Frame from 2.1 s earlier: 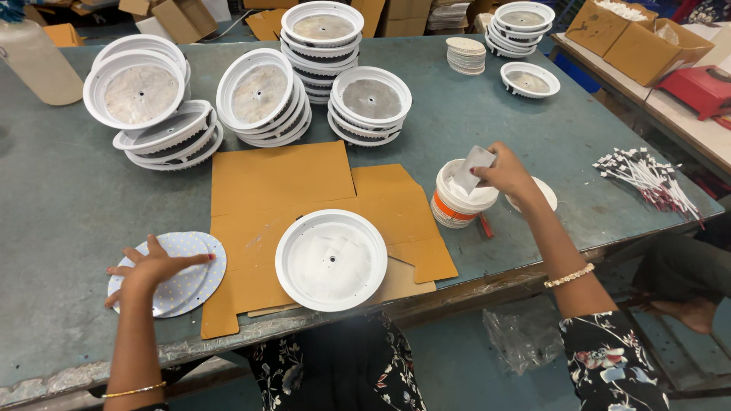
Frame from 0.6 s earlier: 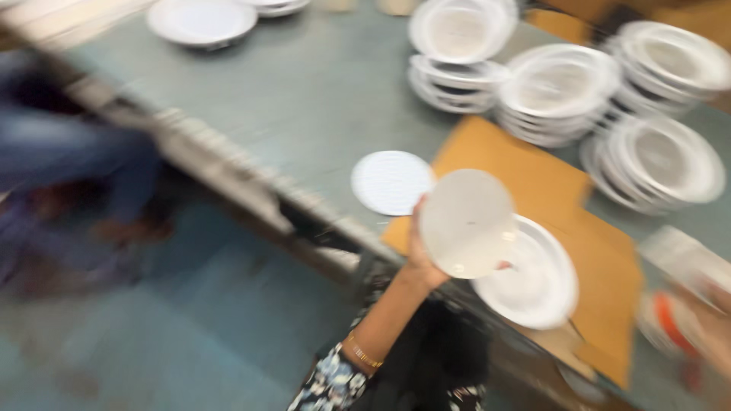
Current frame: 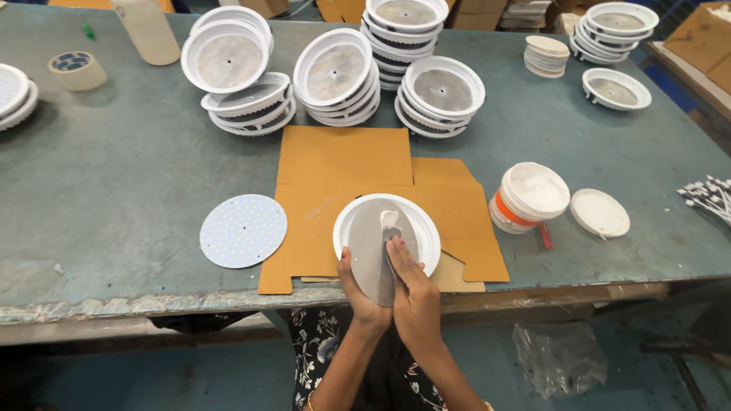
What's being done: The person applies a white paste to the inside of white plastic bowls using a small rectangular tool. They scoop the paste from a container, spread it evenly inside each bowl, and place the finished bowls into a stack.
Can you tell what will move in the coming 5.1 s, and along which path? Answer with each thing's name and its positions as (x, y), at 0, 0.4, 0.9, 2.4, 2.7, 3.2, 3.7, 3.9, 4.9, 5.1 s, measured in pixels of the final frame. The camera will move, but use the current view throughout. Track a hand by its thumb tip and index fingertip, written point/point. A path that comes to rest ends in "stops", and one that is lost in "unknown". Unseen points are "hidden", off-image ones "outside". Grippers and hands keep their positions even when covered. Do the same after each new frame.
small rectangular metal scraper: (392, 232) (438, 238) (449, 237) (440, 269) (438, 270) (431, 296) (429, 271) (430, 284) (415, 253) (404, 239)
round LED plate with metal back: (382, 250) (400, 257) (417, 264) (402, 255) (401, 253) (404, 251) (394, 253) stops
left hand: (339, 256)/(375, 232) (363, 263)/(397, 241) (408, 273)/(417, 228) (358, 238)/(391, 222) (373, 250)/(397, 230) (386, 261)/(394, 224) (372, 262)/(384, 231) (385, 259)/(393, 221) (358, 234)/(392, 221) (364, 239)/(395, 227)
right hand: (398, 273)/(391, 240) (446, 243)/(438, 242) (442, 241)/(440, 237) (451, 279)/(436, 260) (436, 275)/(429, 256) (427, 301)/(420, 284) (423, 271)/(420, 261) (421, 283)/(421, 273) (429, 262)/(416, 244) (419, 252)/(403, 231)

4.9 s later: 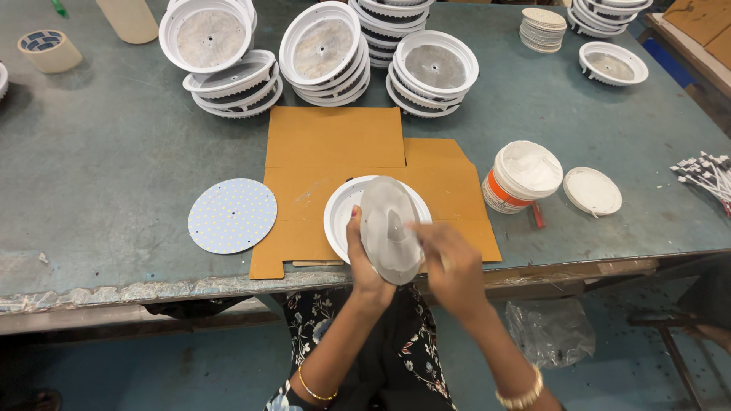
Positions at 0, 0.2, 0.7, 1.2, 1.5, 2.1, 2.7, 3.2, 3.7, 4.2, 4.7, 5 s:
small rectangular metal scraper: (411, 232) (399, 217) (410, 224) (421, 242) (408, 241) (399, 212) (386, 233) (429, 277) (408, 265) (463, 206) (465, 205) (464, 200)
round LED plate with metal back: (391, 231) (393, 234) (390, 236) (385, 237) (379, 241) (392, 249) (388, 249) (384, 249) (368, 240) (374, 226) (371, 223) (309, 203)
white plastic bowl housing: (377, 223) (377, 223) (377, 223) (377, 223) (377, 223) (377, 223) (377, 223) (377, 223) (377, 223) (377, 223) (372, 224) (312, 203)
left hand: (351, 213)/(386, 200) (358, 218)/(390, 206) (351, 222)/(385, 207) (344, 227)/(379, 209) (337, 227)/(371, 207) (358, 237)/(389, 220) (348, 223)/(390, 212) (338, 217)/(388, 208) (315, 217)/(358, 202) (410, 260)/(403, 217) (335, 226)/(332, 217) (265, 218)/(265, 208)
right hand: (425, 241)/(412, 222) (415, 230)/(398, 209) (424, 233)/(411, 216) (427, 245)/(413, 228) (421, 253)/(405, 234) (399, 214)/(394, 200) (396, 240)/(384, 223) (430, 278)/(411, 262) (424, 275)/(402, 250) (465, 214)/(465, 202) (467, 211)/(466, 201) (467, 205)/(470, 196)

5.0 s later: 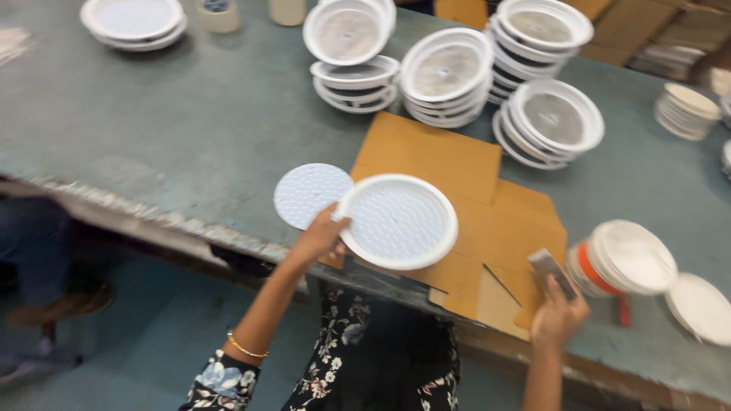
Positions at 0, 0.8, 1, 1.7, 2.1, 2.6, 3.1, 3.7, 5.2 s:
small rectangular metal scraper: (551, 273) (533, 256) (526, 255) (520, 255) (496, 264) (490, 278) (581, 255) (545, 263) (559, 252)
round LED plate with metal back: (395, 221) (47, 62) (47, 62) hidden hidden hidden hidden hidden hidden
white plastic bowl housing: (395, 221) (47, 62) (47, 62) hidden hidden hidden hidden hidden hidden
white plastic bowl housing: (347, 30) (347, 30) (347, 30) (338, 29) outside (371, 249) (353, 253) stops
left hand: (347, 220)/(349, 209) (162, 71)/(115, 69) (269, 57)/(247, 48) (318, 12)/(308, 28) outside (320, 218)/(334, 224) (308, 233)/(313, 251) (308, 233)/(310, 255) (296, 229)/(303, 245)
right hand: (552, 280)/(559, 271) (533, 264)/(538, 254) (528, 261)/(531, 254) (523, 263)/(527, 253) (498, 270)/(503, 261) (490, 283)/(494, 273) (584, 261)/(579, 245) (558, 275)/(556, 267) (548, 250)/(572, 236)

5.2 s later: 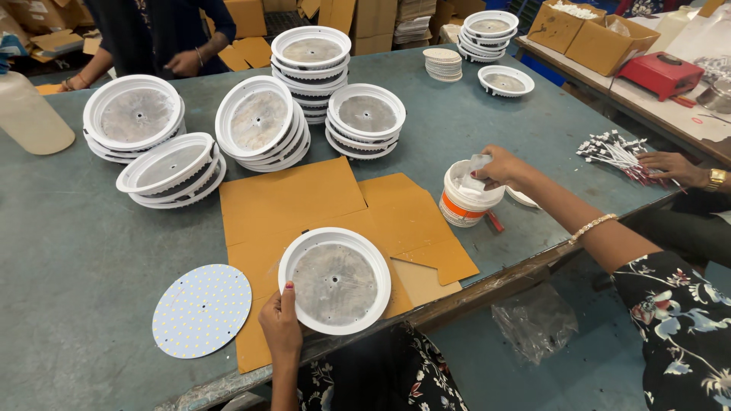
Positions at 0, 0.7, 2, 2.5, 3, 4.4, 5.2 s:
small rectangular metal scraper: (476, 171) (371, 225) (383, 276) (379, 260) (372, 303) (393, 344) (392, 312)
white plastic bowl housing: (335, 280) (339, 275) (348, 297) (372, 309) (374, 301) (371, 309) (358, 310)
left hand: (288, 284)/(299, 296) (292, 278)/(303, 290) (301, 276)/(306, 255) (349, 290)/(337, 261) (347, 277)/(343, 252) (346, 299)/(338, 271) (318, 301)/(316, 276)
right hand: (470, 174)/(476, 157) (378, 227)/(367, 220) (389, 285)/(379, 275) (375, 265)/(376, 264) (373, 313)/(358, 294) (392, 350)/(393, 346) (395, 317)/(378, 308)

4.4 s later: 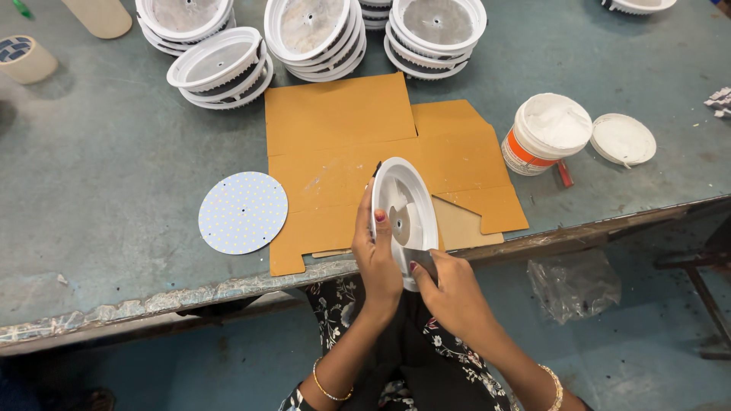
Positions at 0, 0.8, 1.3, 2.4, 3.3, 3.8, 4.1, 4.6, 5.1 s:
small rectangular metal scraper: (419, 263) (424, 234) (414, 231) (389, 213) (404, 270) (416, 256) (428, 203) (447, 244) (409, 264)
white plastic bowl housing: (403, 224) (390, 224) (393, 230) (401, 240) (404, 225) (406, 225) (410, 229) stops
left hand: (379, 209)/(377, 183) (353, 207)/(355, 185) (358, 219)/(358, 193) (361, 226)/(366, 200) (370, 200)/(372, 180) (376, 204)/(371, 179) (386, 214)/(378, 186) (390, 217)/(382, 189) (383, 222)/(376, 195)
right hand: (417, 267)/(420, 264) (426, 239)/(411, 228) (418, 236)/(413, 218) (390, 225)/(385, 210) (422, 277)/(400, 254) (428, 269)/(417, 248) (434, 209)/(424, 195) (448, 251)/(439, 237) (409, 264)/(403, 254)

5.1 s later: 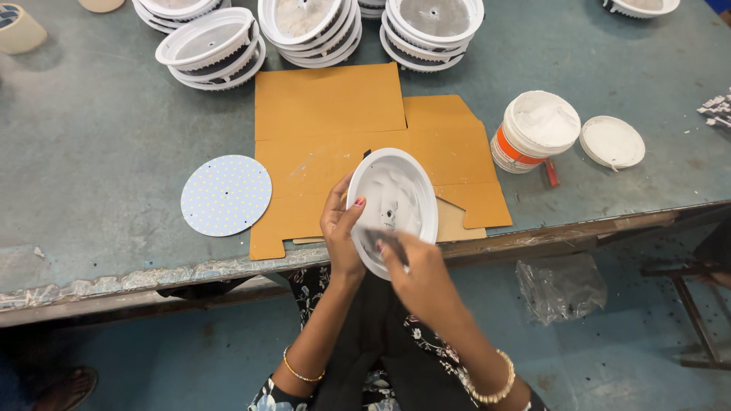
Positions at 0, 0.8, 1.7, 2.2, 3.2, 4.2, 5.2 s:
small rectangular metal scraper: (386, 244) (546, 124) (518, 114) (518, 110) (390, 199) (383, 194) (363, 250)
white plastic bowl housing: (392, 213) (371, 212) (358, 215) (347, 220) (361, 217) (353, 211) (355, 209)
left hand: (362, 201)/(358, 174) (329, 186)/(345, 178) (317, 189)/(332, 169) (304, 194)/(321, 174) (319, 188)/(333, 168) (312, 180)/(326, 165) (308, 175)/(326, 163)
right hand: (387, 245)/(381, 235) (544, 136)/(543, 120) (515, 119)/(535, 96) (515, 110)/(529, 94) (394, 204)/(382, 191) (387, 200)/(379, 191) (379, 257)/(348, 249)

